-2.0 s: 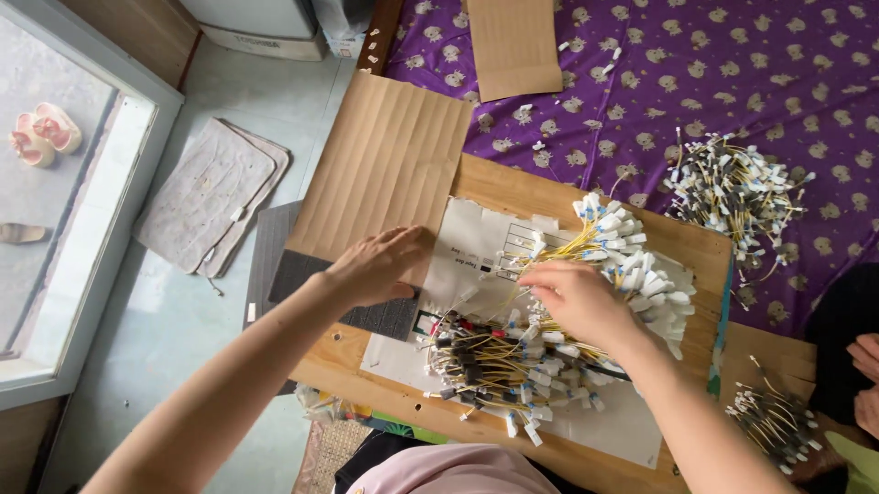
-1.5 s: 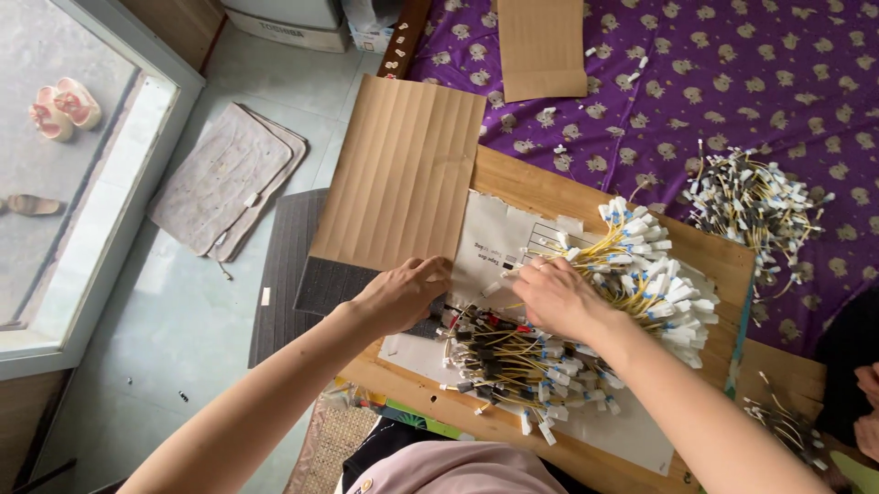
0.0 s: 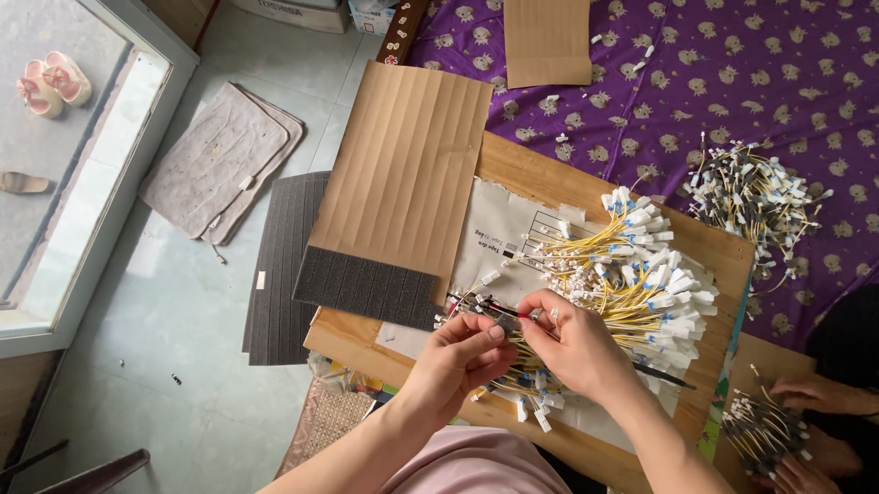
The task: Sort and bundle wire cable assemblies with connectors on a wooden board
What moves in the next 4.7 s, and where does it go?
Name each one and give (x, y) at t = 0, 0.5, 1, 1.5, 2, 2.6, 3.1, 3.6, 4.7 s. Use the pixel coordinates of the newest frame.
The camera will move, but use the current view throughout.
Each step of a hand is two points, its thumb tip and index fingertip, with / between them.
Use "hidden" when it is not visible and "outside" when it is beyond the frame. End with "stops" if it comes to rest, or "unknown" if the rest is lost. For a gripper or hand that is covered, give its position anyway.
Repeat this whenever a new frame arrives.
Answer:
yellow cable with white connectors: (505, 320) (509, 318) (530, 329) (530, 340) (527, 348) hidden hidden hidden hidden
yellow cable with white connectors: hidden hidden hidden hidden hidden (575, 304) (492, 299) (505, 310) (501, 308)
small dark foam piece: (489, 324) (498, 319) (501, 314) (503, 335) (507, 345) hidden hidden hidden hidden
left hand: (500, 334)/(491, 333) (502, 318)/(491, 327) (481, 310)/(518, 340) (511, 345)/(503, 318) (493, 350)/(501, 300) (496, 342)/(496, 341) (484, 307)/(488, 304) (414, 297)/(433, 278) (480, 337)/(464, 313)
right hand: (522, 324)/(519, 324) (522, 329)/(519, 324) (533, 328)/(533, 333) (528, 345)/(527, 350) (524, 354)/(526, 366) (569, 306)/(557, 291) (504, 320)/(497, 297) (514, 318)/(512, 311) (519, 321)/(516, 313)

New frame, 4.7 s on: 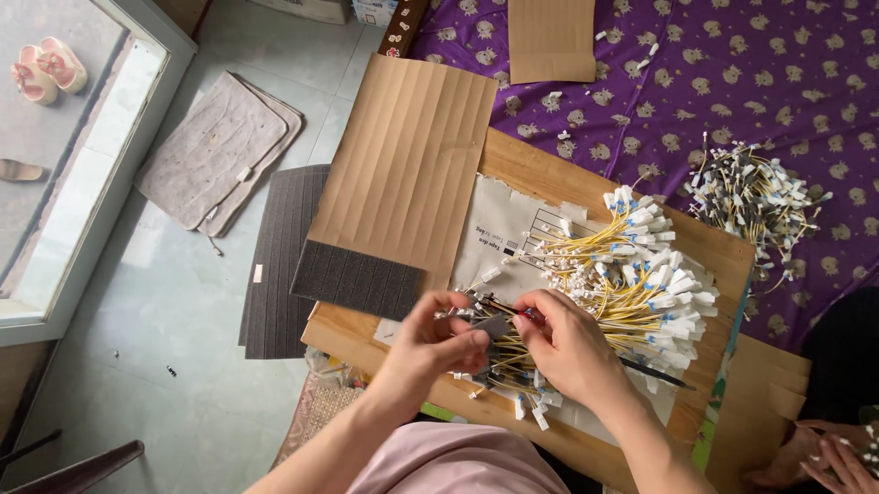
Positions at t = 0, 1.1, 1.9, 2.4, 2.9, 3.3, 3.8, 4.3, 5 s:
brown backing sheet with black foam strips: (398, 185) (398, 185) (398, 185) (398, 185) (398, 185) (398, 185) (398, 185) (398, 185) (367, 224)
yellow cable with white connectors: (503, 307) (513, 311) (508, 338) (505, 340) (509, 351) (508, 362) hidden hidden hidden
small dark foam piece: (492, 328) (502, 313) (497, 337) (495, 336) (501, 348) (502, 362) hidden hidden hidden
left hand: (482, 337)/(466, 313) (485, 310)/(481, 331) (503, 357)/(508, 320) (498, 343)/(495, 299) (487, 362)/(485, 273) (501, 374)/(497, 292) (485, 330)/(491, 322) (405, 301)/(415, 277) (411, 300)/(395, 267)
right hand: (521, 321)/(518, 313) (526, 317)/(529, 322) (520, 347)/(523, 355) (515, 354)/(516, 361) (517, 355)/(524, 369) (519, 358)/(510, 363) (481, 275)/(460, 277) (496, 280)/(493, 286) (525, 260)/(530, 267)

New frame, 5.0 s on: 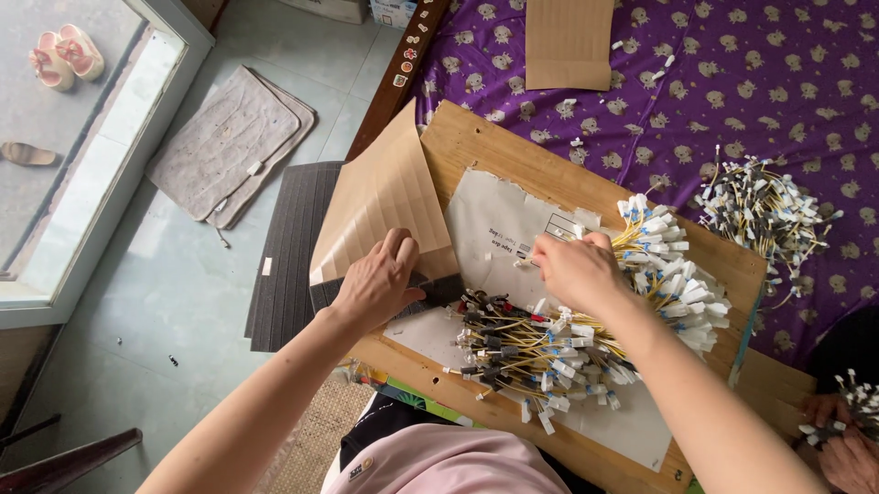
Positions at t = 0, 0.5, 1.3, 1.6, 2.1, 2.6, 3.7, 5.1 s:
yellow cable with white connectors: (538, 262) (528, 306) (527, 317) (525, 315) (524, 318) (521, 321) (536, 336) hidden
small dark foam piece: hidden (438, 264) (521, 329) (519, 320) (518, 321) (518, 318) (524, 324) hidden
left hand: (421, 297)/(407, 264) (440, 286)/(429, 260) (516, 336)/(508, 337) (512, 328)/(505, 333) (518, 327)/(506, 335) (517, 314)/(510, 322) (487, 292)/(515, 290) (427, 273)/(437, 260)
right hand: (538, 262)/(542, 270) (540, 320)/(538, 324) (534, 327)/(522, 314) (536, 329)/(523, 317) (536, 329)/(525, 316) (532, 332)/(524, 311) (549, 342)/(545, 343) (564, 255)/(564, 258)

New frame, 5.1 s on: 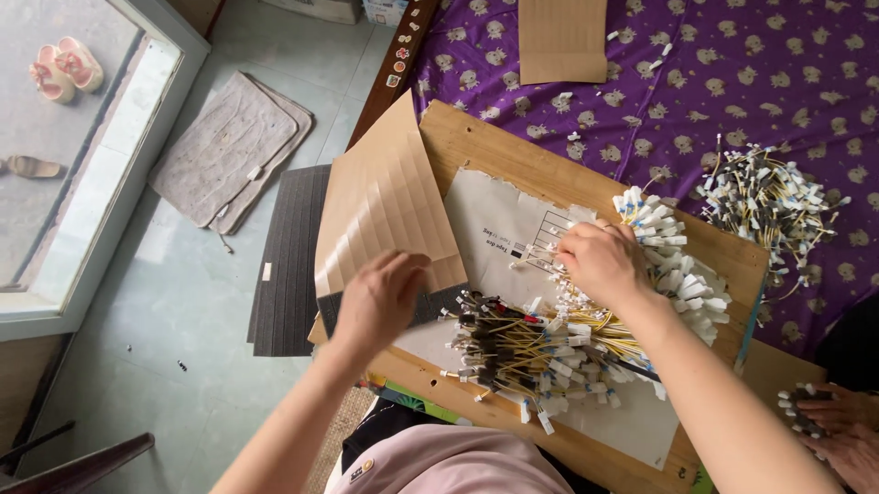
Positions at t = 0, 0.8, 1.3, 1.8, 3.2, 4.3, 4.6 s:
yellow cable with white connectors: hidden (520, 308) (517, 320) (519, 317) (526, 343) (505, 340) hidden
yellow cable with white connectors: hidden hidden (538, 300) (542, 304) (562, 305) (530, 324) (504, 313)
small dark foam piece: hidden hidden (479, 324) (506, 325) (518, 341) hidden hidden
left hand: (418, 278)/(429, 264) (411, 309)/(405, 287) (475, 335)/(461, 326) (507, 334)/(489, 341) (491, 308)/(528, 324) (504, 350)/(506, 329) (473, 334)/(480, 321)
right hand: (559, 254)/(560, 257) (531, 317)/(520, 309) (531, 328)/(523, 321) (527, 325)/(526, 323) (538, 337)/(539, 336) (553, 321)/(532, 334) (517, 326)/(515, 292)

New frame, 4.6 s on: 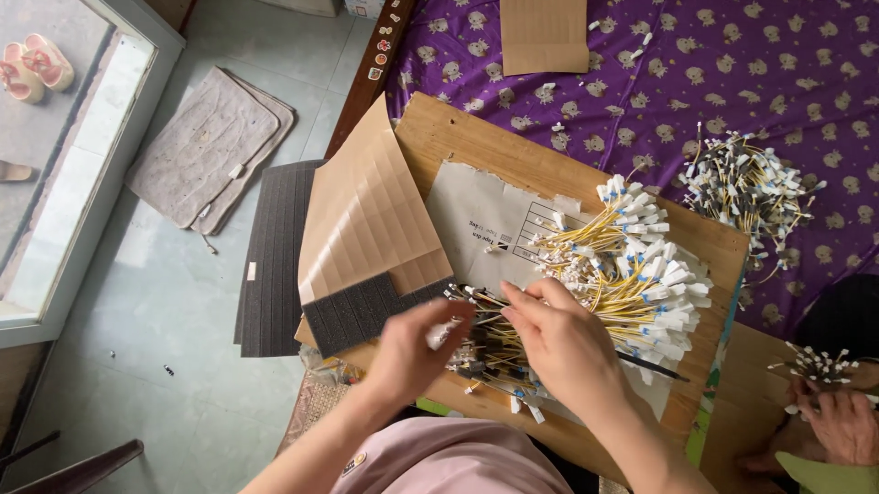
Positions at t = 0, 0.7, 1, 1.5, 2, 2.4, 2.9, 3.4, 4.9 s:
yellow cable with white connectors: (494, 305) (503, 311) (503, 311) (502, 308) (503, 310) (508, 303) (512, 316) (509, 340) hidden
left hand: (464, 327)/(471, 313) (385, 300)/(390, 278) (388, 303)/(380, 284) (491, 326)/(469, 336) (496, 314)/(473, 330) (481, 307)/(475, 332) (476, 303)/(501, 322) (464, 289)/(488, 292) (374, 301)/(376, 286)
right hand: (508, 317)/(505, 283) (507, 317)/(505, 271) (507, 316)/(508, 273) (515, 320)/(500, 298) (519, 322)/(502, 300) (522, 316)/(527, 318) (521, 340)/(523, 342) (519, 340)/(516, 344) (570, 221)/(569, 220)

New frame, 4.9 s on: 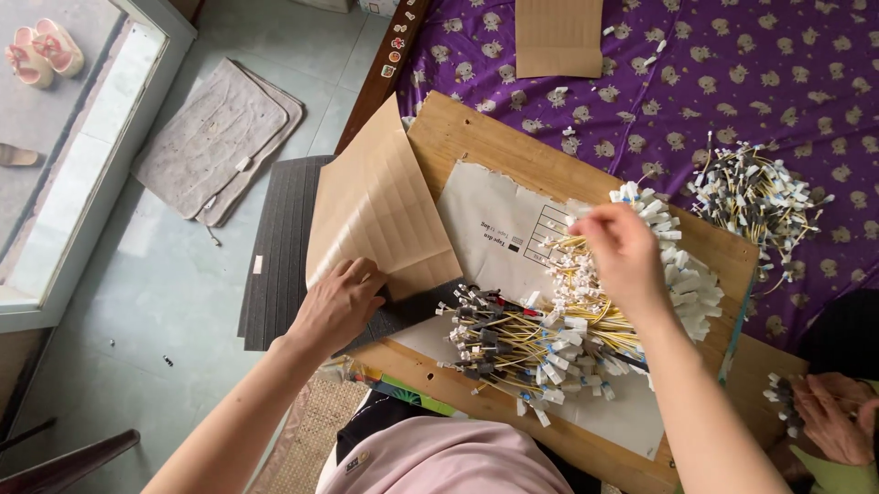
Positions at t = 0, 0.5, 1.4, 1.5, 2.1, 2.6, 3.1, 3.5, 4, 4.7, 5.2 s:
brown backing sheet with black foam strips: (378, 224) (381, 229) (371, 258) (371, 258) (371, 258) (325, 220) (344, 160) hidden hidden (438, 104) (411, 206)
yellow cable with white connectors: (577, 228) (618, 267) (518, 309) (519, 310) (521, 309) (524, 323) (564, 345) hidden hidden hidden hidden
small dark foam piece: hidden hidden (508, 316) (505, 314) (309, 211) (284, 221) (256, 137) outside (296, 154) (252, 226) (242, 270)
left hand: (381, 298)/(383, 282) (392, 311)/(376, 297) (502, 323)/(496, 329) (500, 321)/(494, 328) (322, 213)/(313, 221) (315, 228)/(289, 224) (268, 156)/(258, 148) (318, 80)/(371, 38) (229, 45)/(341, 40) (242, 214)/(243, 231) (259, 272)/(246, 278)
right hand: (583, 224)/(581, 223) (616, 249)/(616, 252) (528, 318)/(519, 307) (528, 317)/(519, 307) (530, 320)/(523, 303) (534, 341)/(524, 316) (575, 373)/(565, 334) (560, 344)/(582, 284) (589, 251)/(609, 205) (574, 168)/(605, 151) (515, 232)/(523, 205)

